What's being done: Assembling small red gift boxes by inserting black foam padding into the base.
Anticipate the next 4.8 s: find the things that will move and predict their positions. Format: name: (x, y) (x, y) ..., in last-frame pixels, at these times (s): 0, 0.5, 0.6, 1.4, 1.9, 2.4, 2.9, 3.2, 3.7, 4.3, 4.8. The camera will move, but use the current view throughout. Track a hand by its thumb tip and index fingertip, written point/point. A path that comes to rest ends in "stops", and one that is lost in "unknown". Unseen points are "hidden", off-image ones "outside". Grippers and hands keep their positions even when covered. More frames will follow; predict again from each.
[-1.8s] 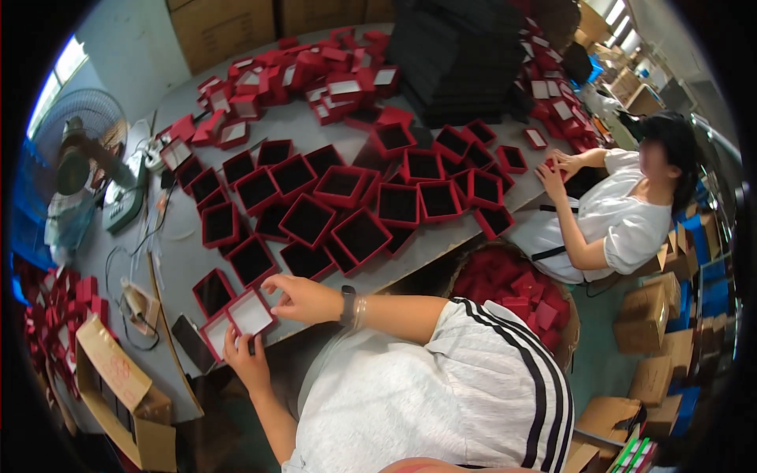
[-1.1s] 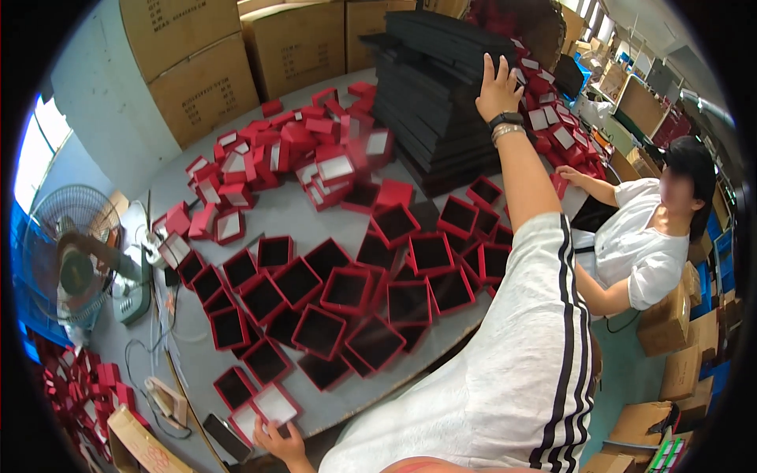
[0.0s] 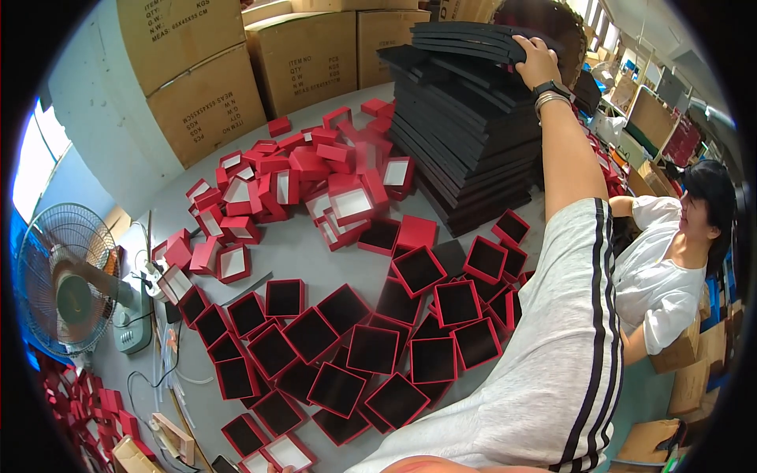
bundle of black foam sheets: (467, 40) (493, 39) (499, 38) (471, 81) (240, 233) (256, 271) (265, 281) stops
red gift box base: (257, 465) (258, 465) (257, 466) outside outside outside outside outside outside outside outside
black foam pad: hidden hidden hidden hidden hidden (224, 274) (219, 261) (208, 273) (263, 459) outside outside
left hand: (305, 468)/(289, 465) (306, 465)/(289, 462) (306, 464)/(288, 461) (314, 302)/(354, 278) (184, 285)/(194, 277) (253, 420)/(225, 403) (298, 465)/(276, 460) (290, 470)/(268, 464) outside outside outside
right hand: (520, 63)/(514, 36) (546, 55)/(534, 27) (551, 55)/(540, 26) (569, 89)/(559, 41) (348, 259)/(315, 252) (312, 269)/(302, 247) (224, 267)/(238, 246) (240, 258)/(228, 241) (301, 438)/(268, 437) outside outside

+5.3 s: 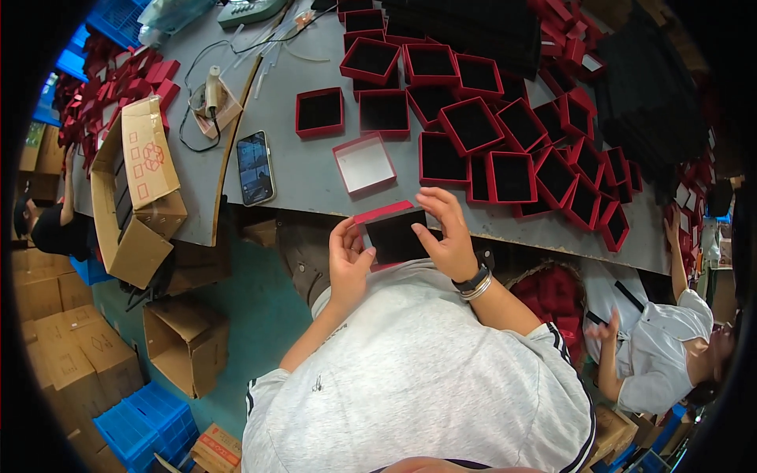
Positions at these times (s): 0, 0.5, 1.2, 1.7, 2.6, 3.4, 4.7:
red gift box base: (392, 234) (384, 228) (371, 191) (382, 193) (380, 225) (409, 240) (412, 240)
black foam pad: (396, 236) (390, 241) (377, 218) (383, 210) (380, 232) (405, 241) (407, 240)
left hand: (372, 250)/(354, 217) (373, 238)/(358, 210) (378, 213)/(362, 187) (378, 207)/(370, 179) (362, 215)/(356, 198) (392, 257)/(373, 208) (385, 223)/(390, 209)
right hand: (417, 227)/(417, 198) (397, 245)/(395, 203) (390, 216)/(385, 184) (400, 215)/(405, 176) (397, 247)/(403, 215) (429, 230)/(429, 210) (429, 240)/(419, 213)

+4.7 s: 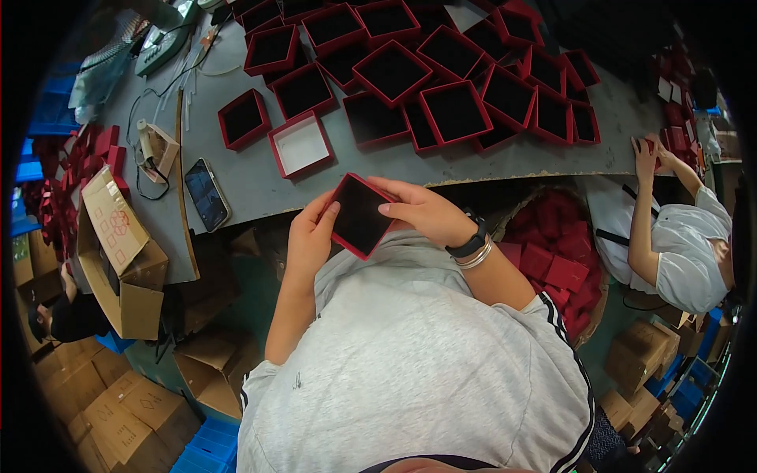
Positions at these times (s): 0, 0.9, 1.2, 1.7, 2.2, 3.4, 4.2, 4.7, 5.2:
red gift box base: (360, 215) (361, 215) (368, 212) (370, 208) (603, 147) (598, 127) stops
red gift box base: (302, 145) (302, 145) (302, 145) (302, 145) (304, 155) (310, 165) (322, 163) stops
black foam pad: (360, 215) (361, 217) (368, 213) (370, 208) (607, 147) (599, 126) stops
left hand: (335, 205)/(337, 189) (331, 204)/(335, 194) (362, 224)/(339, 190) (343, 208)/(338, 188) (306, 186)/(297, 178) (310, 199)/(301, 194) (317, 199)/(308, 190) stops
right hand: (380, 209)/(365, 183) (382, 210)/(374, 166) (388, 193)/(384, 161) (386, 226)/(386, 171) (604, 155)/(604, 156) outside outside outside outside

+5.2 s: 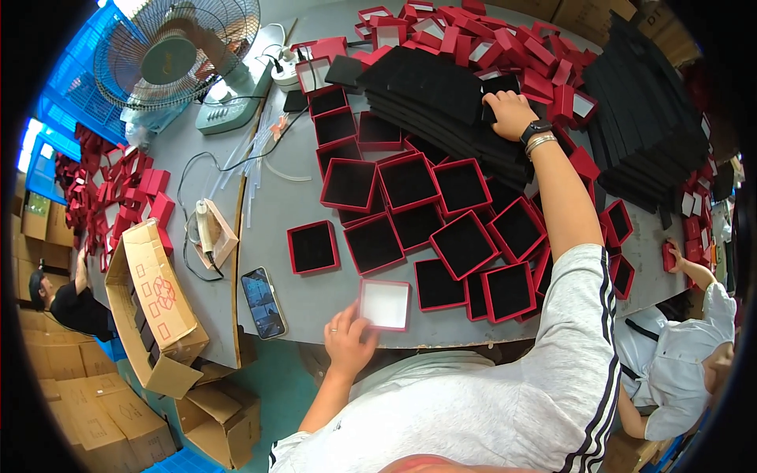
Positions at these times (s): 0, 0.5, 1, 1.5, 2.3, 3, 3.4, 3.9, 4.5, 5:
red gift box base: (384, 305) (384, 305) (382, 296) (381, 317) (372, 319) (366, 335) (372, 330) (372, 327) stops
black foam strip: (499, 92) (506, 105) (385, 339) (401, 305) (401, 317) (388, 335) (389, 334) (407, 346) (410, 351) (410, 355)
left hand: (374, 331)/(366, 321) (374, 330)/(368, 321) (352, 340)/(344, 317) (375, 315)/(355, 292) (363, 338)/(365, 275) (362, 343)/(366, 301) (385, 356)/(393, 323) (379, 351)/(393, 322) unknown
right hand: (498, 122)/(486, 101) (527, 140)/(527, 117) (411, 359)/(397, 362) (437, 326)/(406, 326) (444, 328)/(416, 334) (420, 349)/(396, 351) (418, 351)/(392, 351) (422, 359)/(394, 354) (419, 363)/(394, 356) (419, 366)/(394, 356)

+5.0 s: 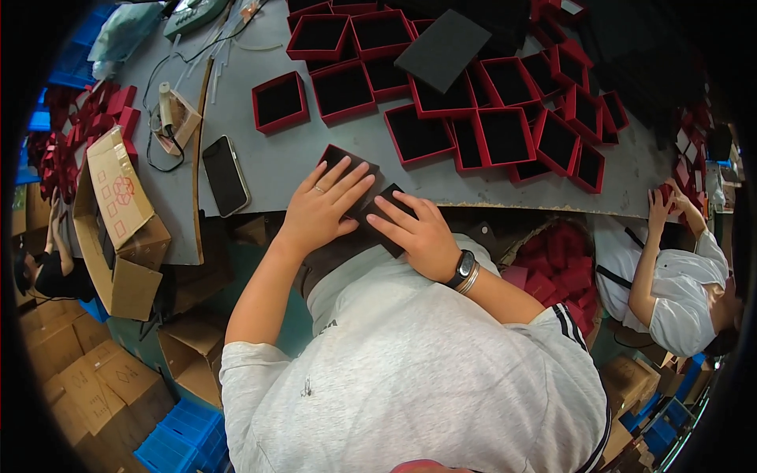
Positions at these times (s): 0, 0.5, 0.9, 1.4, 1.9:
black foam strip: (390, 219) (391, 224) (400, 229) (420, 212) (394, 229)
left hand: (348, 221)/(371, 179) (349, 220)/(371, 180) (358, 215)/(370, 179) (360, 215)/(365, 184) (346, 217)/(348, 176)
right hand: (402, 236)/(372, 217) (400, 243)/(372, 221) (412, 242)/(386, 226) (430, 228)/(408, 207) (410, 248)/(384, 233)

